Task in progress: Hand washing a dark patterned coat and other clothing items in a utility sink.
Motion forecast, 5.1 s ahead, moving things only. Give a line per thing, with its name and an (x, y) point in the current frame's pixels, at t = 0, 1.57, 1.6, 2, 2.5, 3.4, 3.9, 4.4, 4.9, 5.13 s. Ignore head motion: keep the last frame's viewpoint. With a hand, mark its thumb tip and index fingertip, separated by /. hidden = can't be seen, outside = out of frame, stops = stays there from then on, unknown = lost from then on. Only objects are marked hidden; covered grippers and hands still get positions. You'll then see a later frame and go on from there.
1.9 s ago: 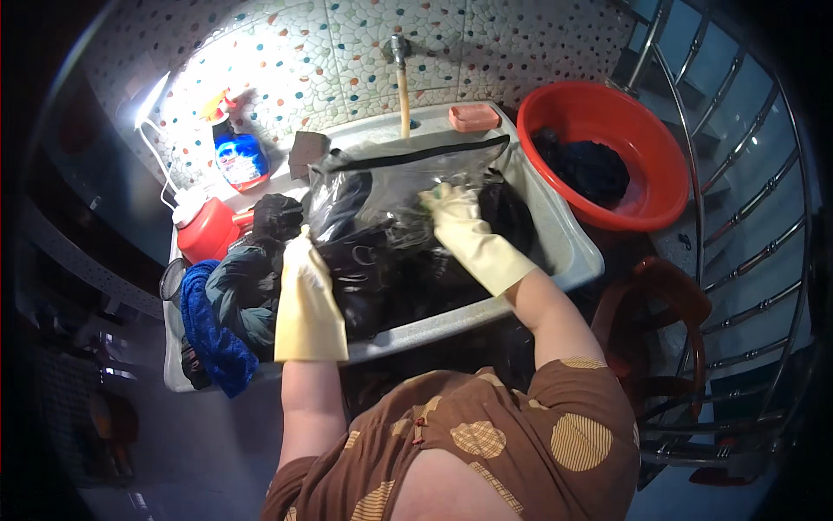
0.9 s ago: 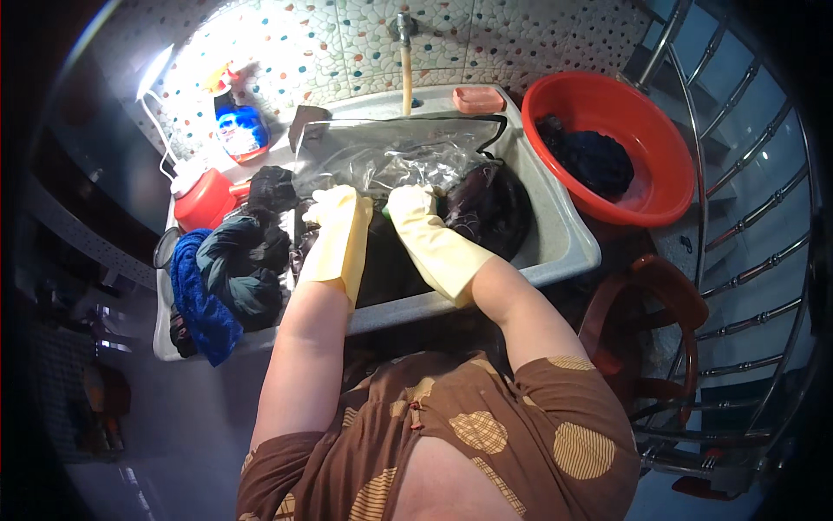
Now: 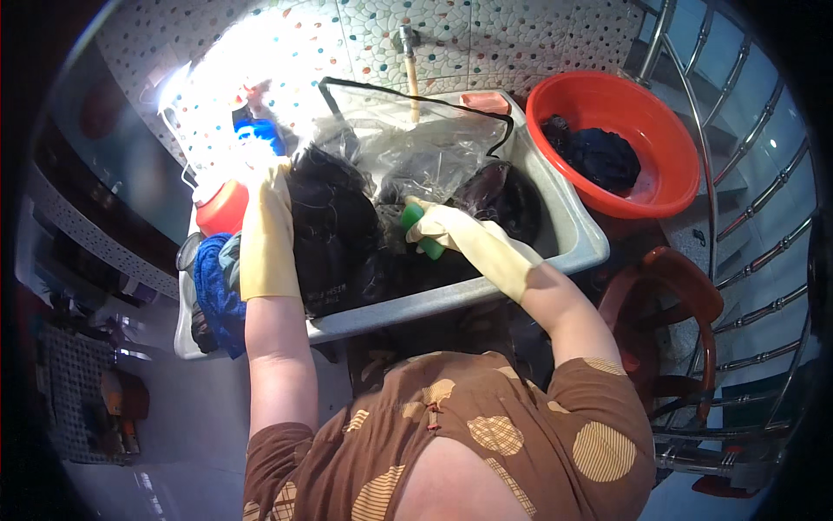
dark patterned coat with clear plastic panel: (397, 215) (421, 220) (418, 220) (426, 218) (415, 219) (438, 218) (430, 219) (437, 219) (442, 207) (440, 216)
green soap bar: (422, 229) (526, 203) (525, 200) (449, 141) (464, 157) (484, 179) (488, 172) (482, 180) (416, 208) (484, 156)
left hand: (299, 170)/(296, 166) (339, 235)/(343, 207) (342, 238)/(342, 212) (372, 275)/(380, 258) (379, 288)/(391, 273) (416, 192)/(396, 181) (403, 237)/(398, 239) (387, 200)/(384, 207) (410, 253)/(406, 262) (437, 265)/(433, 268)
right hand: (408, 234)/(404, 213) (515, 202)/(516, 197) (513, 201)/(514, 196) (423, 150)/(433, 125) (466, 154)/(471, 154) (482, 182)/(483, 166) (487, 173)/(487, 159) (480, 181)/(480, 164) (408, 208)/(409, 201) (478, 160)/(482, 153)

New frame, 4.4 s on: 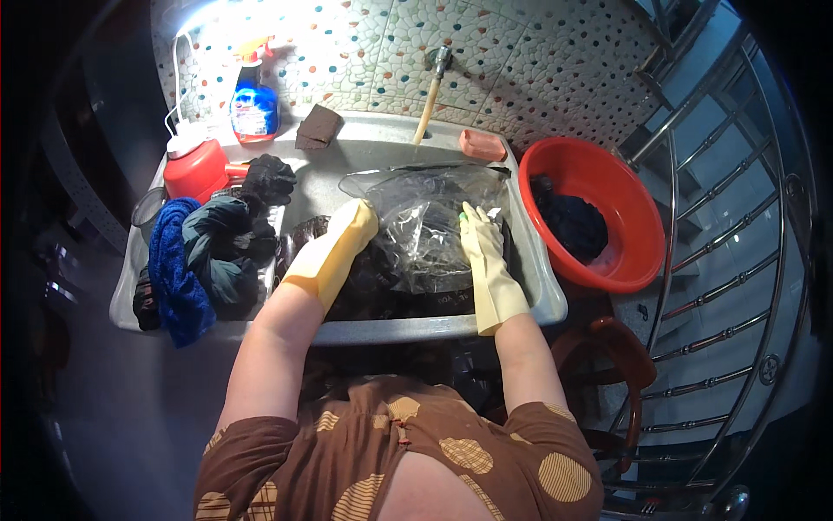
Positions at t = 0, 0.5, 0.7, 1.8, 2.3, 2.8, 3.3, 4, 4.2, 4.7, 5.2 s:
dark patterned coat with clear plastic panel: (410, 244) (426, 236) (418, 243) (417, 246) (425, 240) (418, 235) (419, 246) (418, 236) (423, 229) (399, 243) (397, 245)
green soap bar: (465, 218) (398, 229) (474, 195) (488, 221) (493, 210) (479, 185) (476, 204) (471, 194) (482, 198) (477, 185) (413, 213)
left hand: (367, 211)/(361, 217) (386, 274)/(377, 282) (407, 292)/(400, 293) (415, 226)/(396, 172) (396, 198)/(393, 202) (363, 241)/(345, 249) (382, 249)/(359, 260) (410, 180)/(406, 184) (429, 145)/(427, 157) (329, 190)/(327, 213) (325, 211)/(331, 229)
right hand: (463, 218)/(466, 202) (390, 227)/(392, 219) (467, 198)/(472, 192) (498, 199)/(496, 197) (509, 194)/(499, 187) (465, 187)/(469, 171) (463, 201)/(471, 187) (468, 193)/(474, 188) (480, 194)/(481, 190) (470, 185)/(475, 174) (412, 224)/(406, 195)

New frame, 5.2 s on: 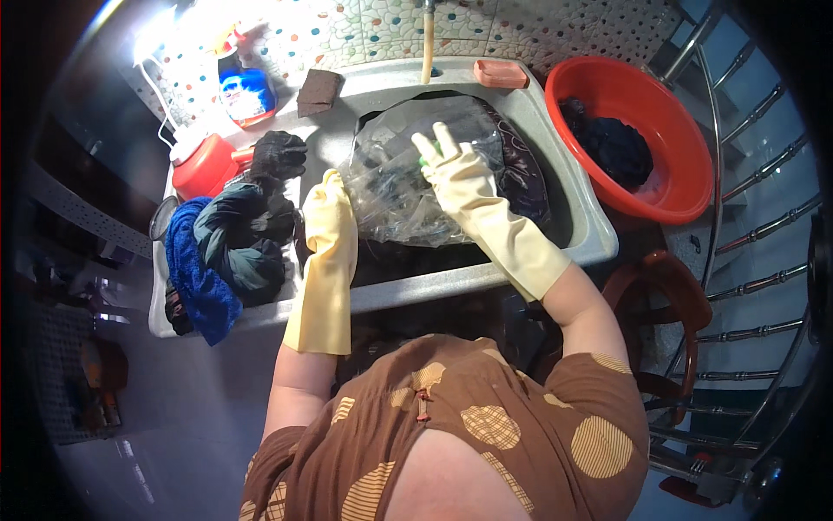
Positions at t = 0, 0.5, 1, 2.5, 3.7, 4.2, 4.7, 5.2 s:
green soap bar: (428, 158) (490, 142) (501, 158) (486, 116) (453, 190) (507, 165) (515, 163) (470, 170)
left hand: (332, 176)/(343, 193) (411, 191)/(382, 135) (353, 91)/(358, 107) (311, 148)/(301, 153) (408, 202)/(379, 180) (347, 186)/(353, 166) (334, 161)/(323, 164) (418, 174)/(377, 118)
right hand: (429, 170)/(417, 141) (479, 132)/(480, 128) (498, 130)/(488, 134) (488, 129)/(487, 119) (445, 209)/(454, 174) (488, 166)/(479, 144) (491, 162)/(479, 128) (466, 173)/(454, 158)

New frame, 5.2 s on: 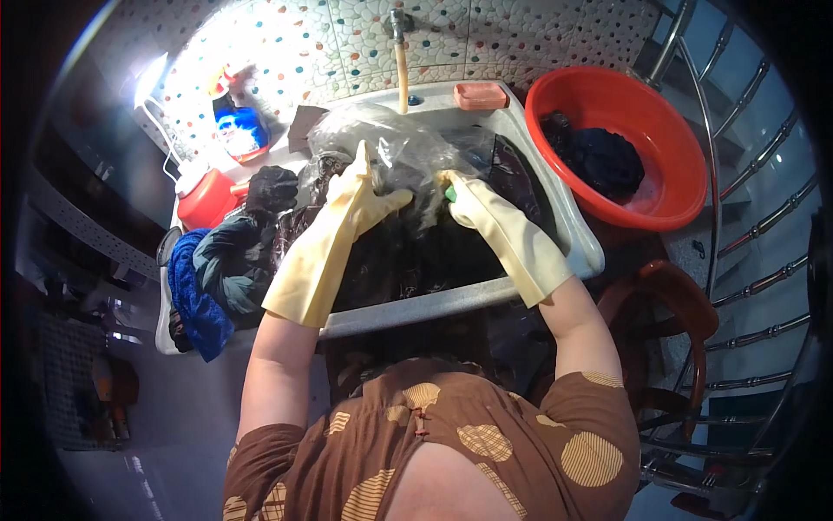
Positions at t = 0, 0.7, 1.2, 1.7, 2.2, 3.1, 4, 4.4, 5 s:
dark patterned coat with clear plastic panel: (410, 215) (397, 215) (417, 198) (419, 208) (385, 207) (382, 215) (452, 222) (414, 213) (408, 220)
green soap bar: (452, 195) (480, 186) (500, 174) (474, 159) (454, 148) (479, 92) stops
left hand: (397, 204)/(356, 152) (385, 213)/(381, 208) (333, 129)/(343, 123) (338, 213)/(340, 222) (326, 235)/(321, 234) (310, 212)/(319, 213) (410, 190)/(415, 201) (405, 205)/(406, 208) (397, 256)/(385, 173)
right hand: (450, 198)/(438, 184) (463, 182)/(459, 166) (477, 164)/(472, 152) (341, 203)/(329, 176) (456, 106)/(466, 101) (395, 152)/(411, 128) (412, 188)/(413, 188) (410, 121)/(426, 123) (390, 212)/(393, 193)

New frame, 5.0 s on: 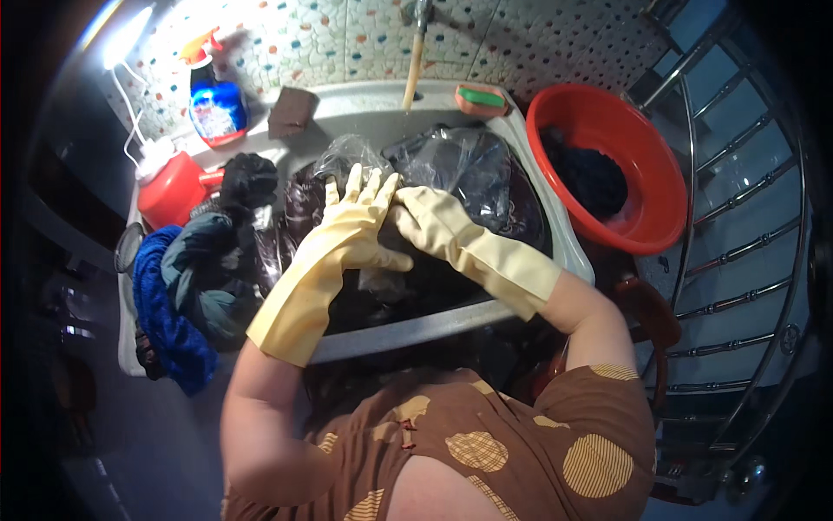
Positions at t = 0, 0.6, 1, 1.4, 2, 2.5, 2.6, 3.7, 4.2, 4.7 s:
dark patterned coat with clear plastic panel: (410, 228) (393, 240) (398, 233) (407, 230) (407, 226) (397, 225) (403, 224) (416, 213) (416, 231) (420, 230)
left hand: (396, 266)/(390, 175) (389, 232)/(364, 229) (384, 230)/(362, 218) (397, 240)/(357, 189) (356, 191)/(367, 187) (365, 194)/(359, 199) (386, 192)/(385, 199) (307, 157)/(324, 154) (366, 185)/(377, 185) (402, 183)/(413, 187)
right hand: (392, 218)/(394, 197) (377, 220)/(386, 227) (378, 217)/(372, 200) (420, 171)/(427, 168) (385, 215)/(384, 217) (367, 205)/(370, 203) (401, 171)/(406, 172) (471, 118)/(460, 114) (362, 182)/(371, 185) (407, 174)/(410, 173)

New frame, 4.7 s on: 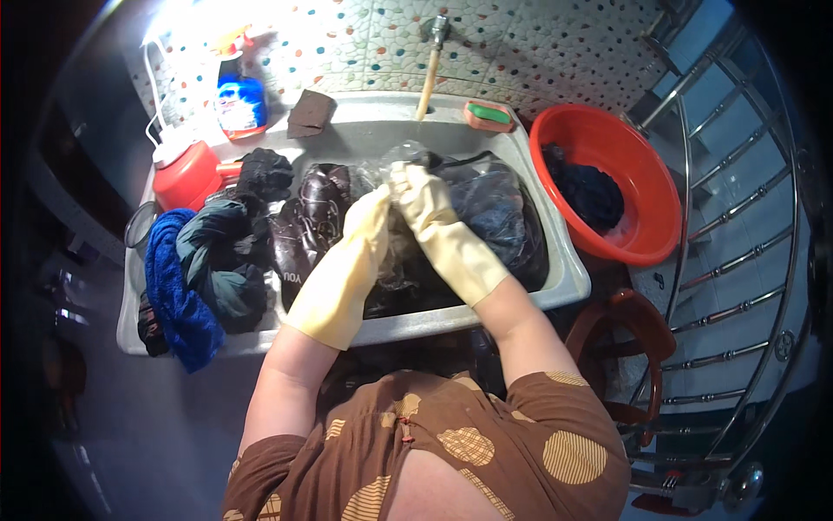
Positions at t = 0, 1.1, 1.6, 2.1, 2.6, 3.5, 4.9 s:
dark patterned coat with clear plastic panel: (406, 234) (385, 235) (390, 231) (368, 242) (425, 215) (411, 218) (397, 230)
left hand: (388, 190)/(399, 193) (385, 222)/(385, 210) (402, 247)/(398, 228) (356, 176)/(347, 177) (388, 242)/(354, 212) (409, 260)/(386, 207) (418, 281)/(418, 276)
right hand: (393, 180)/(395, 180) (398, 206)/(400, 201) (380, 160)/(379, 148) (375, 148)/(382, 150) (493, 167)/(502, 167) (429, 178)/(443, 188) (366, 217)/(357, 159)

